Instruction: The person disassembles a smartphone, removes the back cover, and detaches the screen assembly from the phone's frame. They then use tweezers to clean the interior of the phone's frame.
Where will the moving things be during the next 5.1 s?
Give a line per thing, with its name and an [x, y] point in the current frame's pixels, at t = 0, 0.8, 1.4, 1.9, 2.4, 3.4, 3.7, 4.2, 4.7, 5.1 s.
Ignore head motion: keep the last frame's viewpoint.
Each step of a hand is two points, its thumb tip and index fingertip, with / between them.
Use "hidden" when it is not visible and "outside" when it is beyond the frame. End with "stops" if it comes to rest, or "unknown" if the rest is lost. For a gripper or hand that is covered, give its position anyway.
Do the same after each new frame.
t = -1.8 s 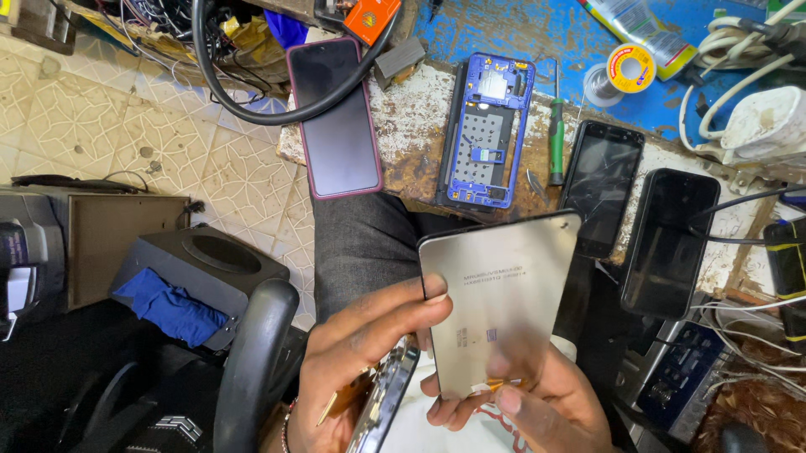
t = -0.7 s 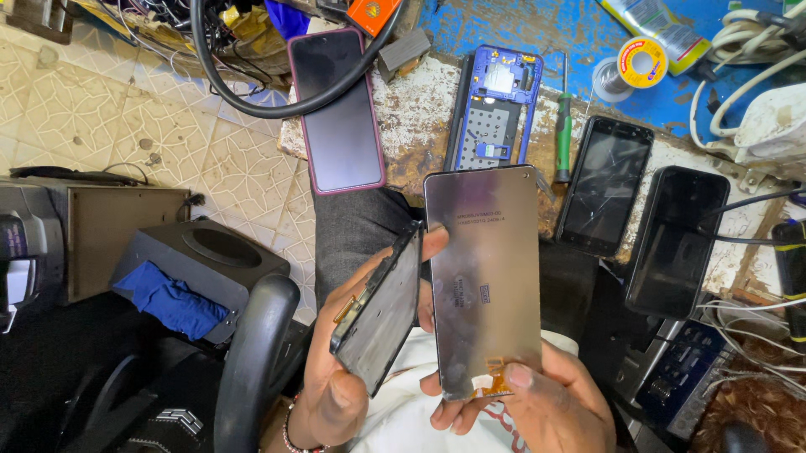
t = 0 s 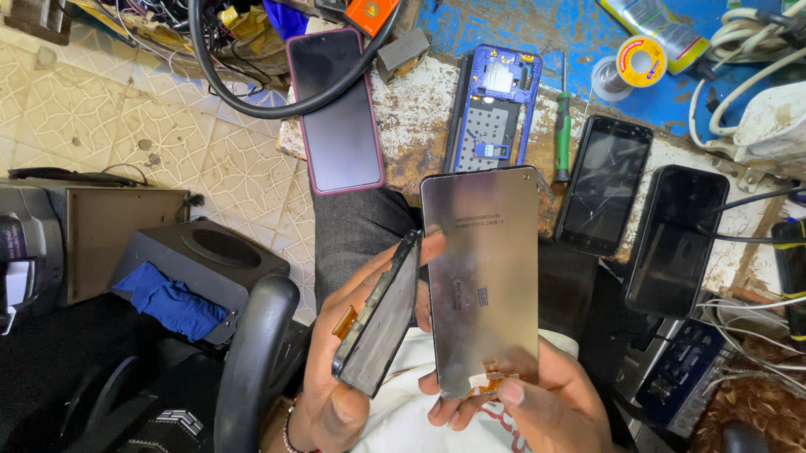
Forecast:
silver-backed screen panel with orange flex cable: [482, 282] [488, 261] [523, 376] [625, 359] [655, 354] [625, 366] [652, 361] [637, 357] [589, 355] [598, 364]
black phone frame with grey inner plate: [379, 315] [359, 310] [473, 297] [463, 312] [485, 332] [448, 318] [454, 321] [447, 320] stops
left hand: [335, 406]/[433, 260] [308, 365]/[374, 272] [473, 316]/[524, 341] [496, 365]/[516, 289] [529, 380]/[518, 285] [486, 351]/[525, 302] [495, 356]/[534, 304] [483, 350]/[524, 307] [470, 345]/[507, 305] [476, 347]/[519, 314]
right hand: [501, 386]/[453, 374] [529, 338]/[508, 302] [546, 283]/[532, 283] [526, 311]/[536, 309] [523, 321]/[530, 331] [551, 312]/[548, 330] [557, 315]/[557, 333] [561, 324]/[558, 330] [547, 325]/[553, 314] [545, 317]/[553, 286]

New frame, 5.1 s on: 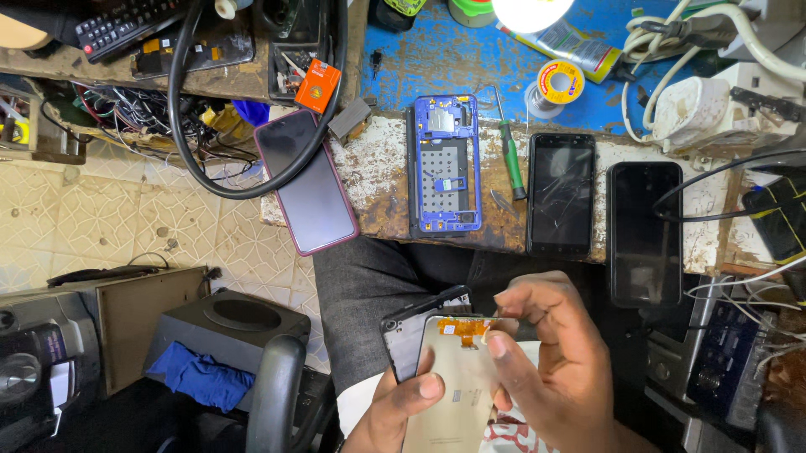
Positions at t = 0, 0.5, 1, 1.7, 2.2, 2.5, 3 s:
silver-backed screen panel with orange flex cable: [457, 386] [448, 396] [465, 340] [427, 180] stops
black phone frame with grey inner plate: [411, 355] [414, 358] [371, 349] [364, 362] [353, 351] [340, 364] [291, 374]
left hand: [440, 379]/[486, 338] [439, 381]/[486, 364] [342, 325]/[416, 306] [302, 332]/[418, 302] [275, 323]/[396, 290] [267, 328]/[382, 297] [213, 348]/[332, 299]
right hand: [494, 339]/[499, 309] [482, 337]/[483, 327] [551, 288]/[532, 277] [479, 244]/[470, 230] [501, 241]/[502, 205] [383, 189]/[375, 167] [264, 41]/[247, 21]

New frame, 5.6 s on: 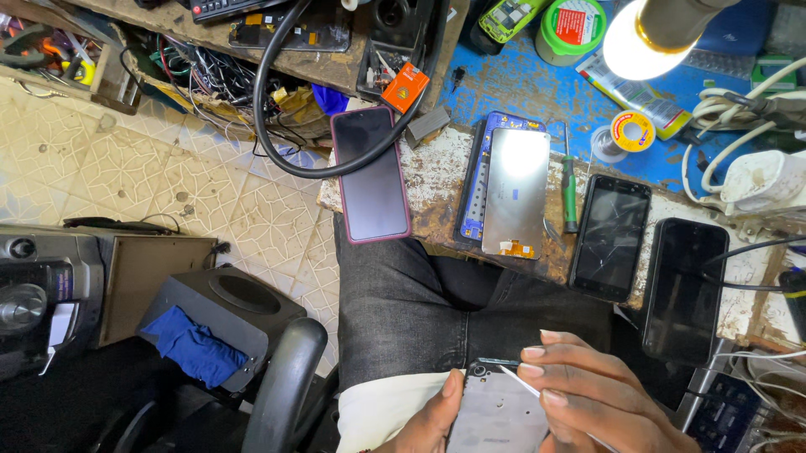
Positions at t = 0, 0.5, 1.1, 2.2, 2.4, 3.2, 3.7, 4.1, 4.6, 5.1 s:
black phone frame with grey inner plate: hidden hidden [492, 420] [474, 417] [473, 397] [476, 409] [478, 408] [476, 406] [481, 402] [430, 386]
metal tweezers: [560, 410] [552, 407] [565, 419] [562, 431] outside [539, 428] [541, 427] [549, 420] [551, 409] [595, 403]
right hand: outside/[554, 396] [543, 438]/[534, 391] [533, 429]/[524, 383] [492, 414]/[480, 398] [499, 422]/[531, 354] [496, 434]/[482, 400] [495, 412]/[489, 393] [489, 385]/[483, 390] [483, 395]/[475, 394] [538, 368]/[553, 371]

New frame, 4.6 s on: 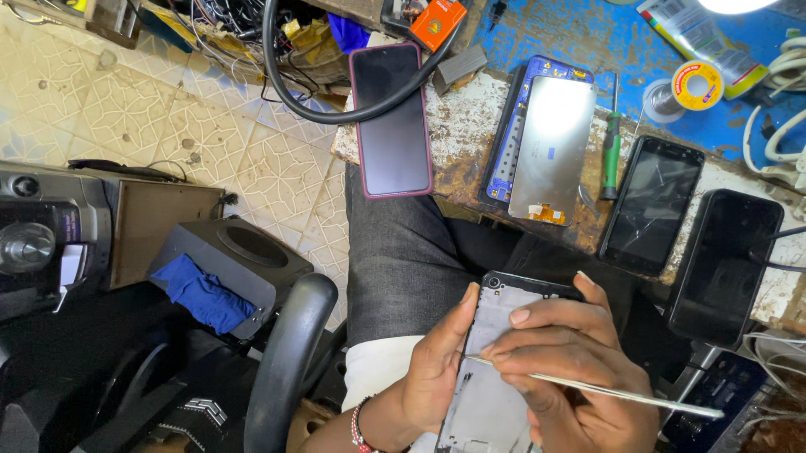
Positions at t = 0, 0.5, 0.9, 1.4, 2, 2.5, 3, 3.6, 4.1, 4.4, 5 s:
black phone frame with grey inner plate: [504, 371] [453, 353] [454, 344] [473, 366] [462, 355] [464, 357] [494, 373] [509, 386] [515, 388] [516, 385] [522, 394]
metal tweezers: [594, 388] [640, 383] [655, 395] [663, 392] [673, 388] [661, 387] [650, 400] [641, 399] [660, 394] [660, 372] [665, 379]
left hand: [470, 293]/[521, 327] [394, 293]/[529, 273] [393, 289]/[532, 275] [417, 299]/[549, 286] [397, 300]/[536, 275] [396, 300]/[550, 295] [441, 301]/[563, 344] [458, 314]/[570, 396] [470, 322]/[573, 392] [469, 320]/[570, 386] [482, 317]/[583, 416]
right hand: [516, 368]/[505, 365] [576, 342]/[595, 346] [611, 366]/[626, 361] [621, 358]/[619, 343] [643, 362]/[633, 340] [626, 360]/[617, 340] [615, 371]/[612, 354] [611, 375]/[599, 348] [618, 363]/[604, 349] [612, 346]/[600, 337] [626, 366]/[612, 346]

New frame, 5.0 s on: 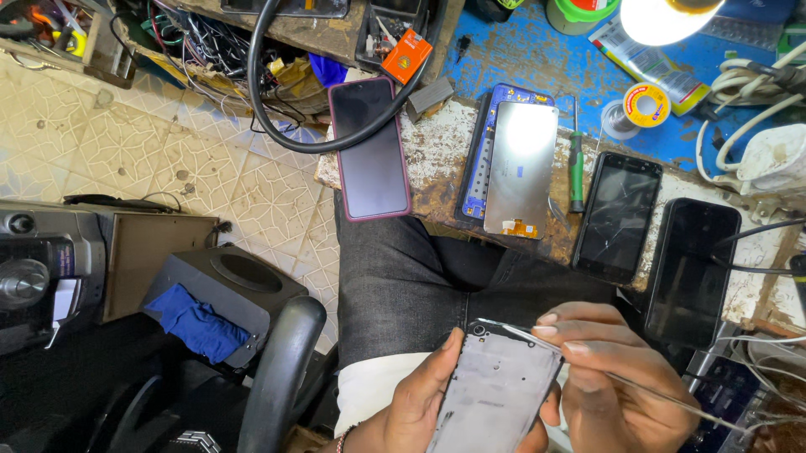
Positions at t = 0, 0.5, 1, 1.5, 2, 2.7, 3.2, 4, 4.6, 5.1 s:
metal tweezers: [617, 377] [612, 394] [591, 401] [594, 401] [599, 398] [594, 395] [589, 409] [591, 392] [588, 393] [576, 395]
left hand: [453, 328]/[548, 419] [458, 330]/[547, 420] [467, 336]/[554, 388] [467, 342]/[541, 376] [469, 342]/[540, 374] [468, 337]/[531, 367] [465, 339]/[537, 398] [465, 334]/[541, 368] [462, 331]/[513, 344] [458, 322]/[518, 333]
right hand: [582, 367]/[571, 350] [572, 364]/[561, 357] [556, 368]/[537, 367] [563, 378]/[555, 368] [559, 377]/[555, 367] [542, 394]/[528, 373] [549, 389]/[531, 379] [541, 357]/[540, 362] [524, 402]/[525, 364] [507, 398]/[506, 366]

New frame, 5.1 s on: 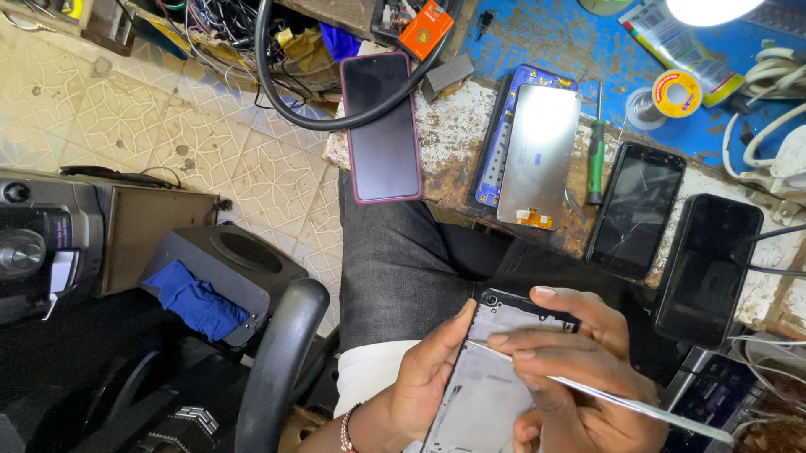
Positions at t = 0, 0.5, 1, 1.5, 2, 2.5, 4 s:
black phone frame with grey inner plate: [491, 380] [494, 377] [486, 347] [472, 311] [472, 346] [480, 353] [483, 346]
metal tweezers: [602, 394] [586, 387] [582, 383] [503, 374] [516, 409] [543, 398] [548, 383]
left hand: [469, 312]/[531, 325] [468, 306]/[532, 321] [442, 299]/[538, 294] [433, 316]/[484, 251] [431, 278]/[508, 290] [443, 285]/[516, 293] [446, 279]/[486, 324]
right hand: [528, 395]/[525, 361] [516, 371]/[508, 370] [533, 366]/[517, 363] [471, 364]/[475, 359] [479, 390]/[482, 365] [473, 382]/[472, 365] [474, 373]/[475, 371]

